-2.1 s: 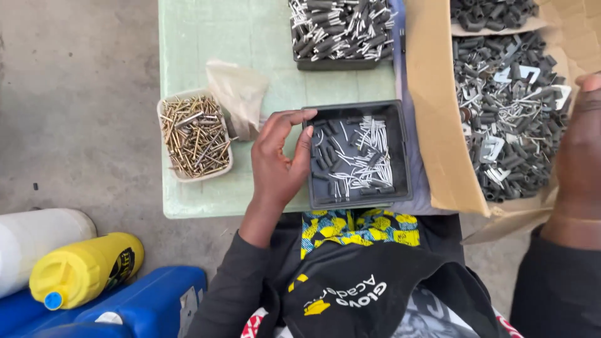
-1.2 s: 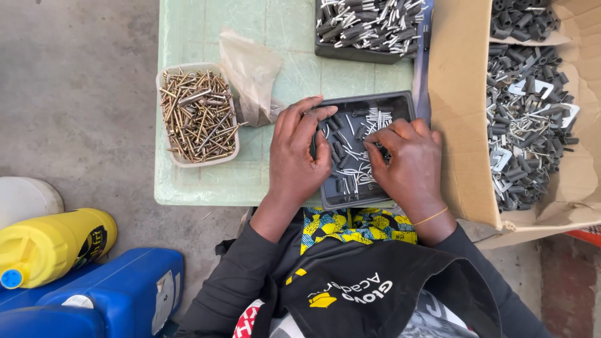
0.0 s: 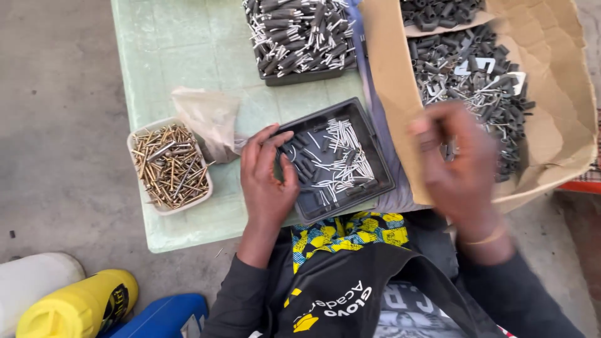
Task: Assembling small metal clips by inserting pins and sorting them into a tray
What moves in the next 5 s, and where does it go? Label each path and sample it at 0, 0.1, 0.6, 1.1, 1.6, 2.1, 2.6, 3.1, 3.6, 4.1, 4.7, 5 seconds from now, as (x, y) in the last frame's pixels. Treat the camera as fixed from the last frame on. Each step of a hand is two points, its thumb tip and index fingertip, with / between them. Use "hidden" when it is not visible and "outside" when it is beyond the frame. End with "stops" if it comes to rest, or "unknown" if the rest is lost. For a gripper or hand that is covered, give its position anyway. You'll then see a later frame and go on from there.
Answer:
small black sleeve: hidden hidden hidden hidden hidden hidden hidden (312, 149) (313, 152) (310, 107) (297, 107) (298, 111)
thin silver pin: hidden hidden hidden hidden hidden hidden hidden hidden (332, 144) (326, 108) (312, 107) (314, 110)
thin silver pin: hidden hidden hidden hidden hidden hidden hidden hidden hidden hidden (330, 131) (335, 119)
left hand: (280, 155)/(290, 133) (278, 156)/(289, 132) (317, 159)/(334, 141) (320, 162)/(332, 156) (325, 172)/(321, 162) (321, 159)/(323, 148) (321, 154)/(324, 148) (320, 152)/(320, 145) (316, 153)/(320, 143) (310, 115)/(312, 105) (299, 111)/(299, 102) (300, 115)/(301, 107)
right hand: (422, 118)/(418, 122) (484, 87)/(484, 95) (366, 170)/(356, 140) (379, 166)/(369, 133) (364, 173)/(355, 156) (351, 174)/(353, 166) (350, 174)/(352, 168) (352, 159)/(352, 156) (341, 151)/(338, 145) (339, 137)/(346, 135) (329, 136)/(334, 129) (332, 124)/(336, 119)

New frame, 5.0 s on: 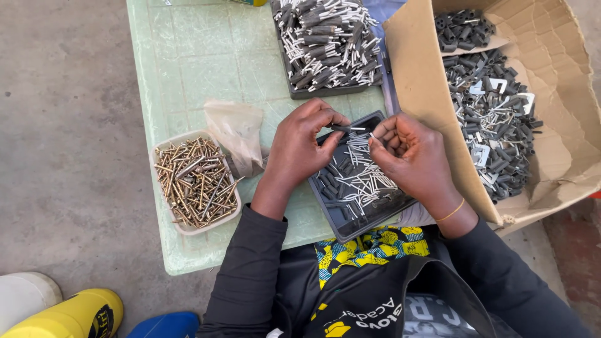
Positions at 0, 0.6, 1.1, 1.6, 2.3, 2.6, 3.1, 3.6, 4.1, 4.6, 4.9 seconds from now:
thin silver pin: (374, 137) (369, 131) (362, 131) (349, 118) hidden hidden hidden hidden hidden hidden hidden
right hand: (370, 142)/(375, 136) (370, 131)/(374, 127) (369, 128)/(372, 123) (360, 146)/(360, 143) (365, 142)/(364, 141) (371, 136)/(371, 138) (365, 137)/(362, 132) (353, 181)/(356, 179) (348, 176)/(350, 173) (357, 156)/(356, 146) (358, 159)/(358, 154)

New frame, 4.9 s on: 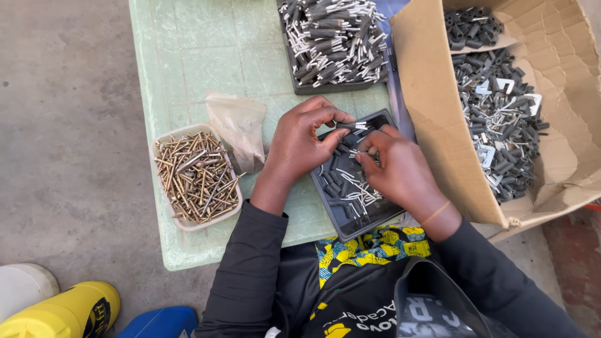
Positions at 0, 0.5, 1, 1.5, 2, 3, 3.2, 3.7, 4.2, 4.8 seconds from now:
thin silver pin: (358, 152) (382, 133) (374, 123) (369, 124) (371, 124) hidden hidden hidden hidden hidden
left hand: (348, 130)/(351, 119) (349, 129)/(354, 118) (351, 129)/(355, 119) (353, 129)/(356, 118) (350, 127)/(355, 114) (355, 126)/(360, 113) (353, 123)/(359, 112) (353, 125)/(356, 110) stops
right hand: (362, 156)/(363, 151) (379, 136)/(376, 125) (389, 121)/(390, 116) (380, 124)/(378, 116) (353, 164)/(353, 157) (395, 125)/(393, 117) (395, 129)/(394, 119) (345, 171)/(344, 164) (347, 172)/(346, 165) (330, 185)/(335, 183)

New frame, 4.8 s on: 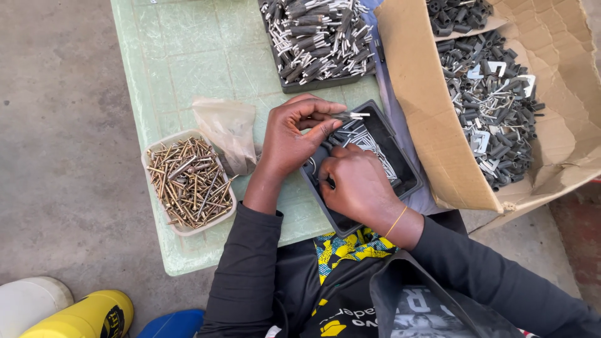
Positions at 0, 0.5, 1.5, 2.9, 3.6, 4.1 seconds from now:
right hand: (324, 184)/(328, 181) (324, 184)/(330, 181) (372, 114)/(379, 108) (373, 112)/(374, 107) (372, 120)/(373, 116) (377, 115)/(378, 112)

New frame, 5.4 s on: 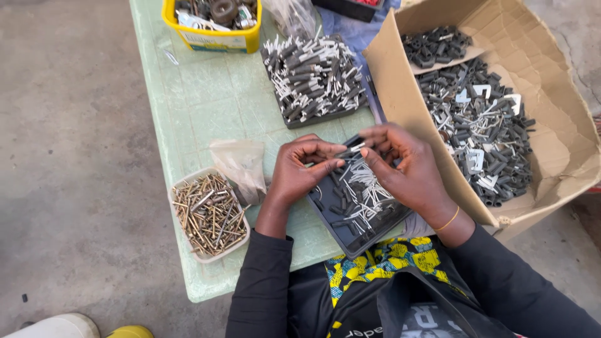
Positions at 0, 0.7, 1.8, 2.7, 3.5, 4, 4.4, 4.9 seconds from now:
small black sleeve: (344, 153) (350, 36) hidden hidden hidden hidden hidden hidden
left hand: (345, 161)/(341, 143) (340, 152)/(334, 131) (341, 148)/(341, 134) (495, 168)/(493, 154) (486, 177)/(486, 157) (488, 175)/(490, 156) stops
right hand: (365, 149)/(361, 137) (351, 41)/(351, 28) (475, 163)/(476, 155) (600, 135)/(590, 126) (459, 128)/(462, 127) (501, 126)/(493, 121) (496, 140)/(497, 138) (477, 132)/(477, 137)

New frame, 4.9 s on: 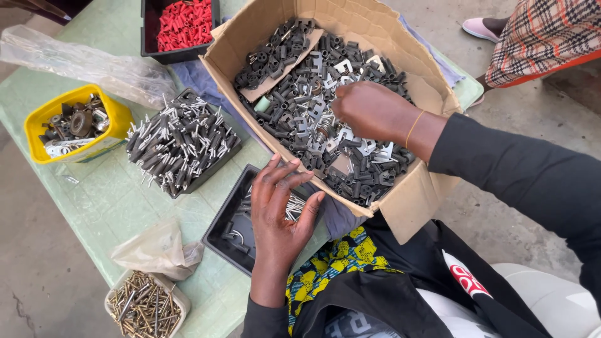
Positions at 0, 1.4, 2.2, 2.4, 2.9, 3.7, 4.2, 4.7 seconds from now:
left hand: (324, 190)/(312, 174) (319, 188)/(310, 174) (315, 192)/(308, 177) (315, 190)/(308, 176) (316, 188)/(309, 175) (316, 189)/(310, 175) (318, 191)/(312, 176) (322, 105)/(335, 101)
right hand: (347, 117)/(350, 121) (345, 103)/(338, 104) (324, 80)/(326, 80) (355, 79)/(348, 83) (353, 104)/(352, 114) (341, 106)/(337, 116) (338, 110)/(336, 112) (356, 89)/(353, 86)

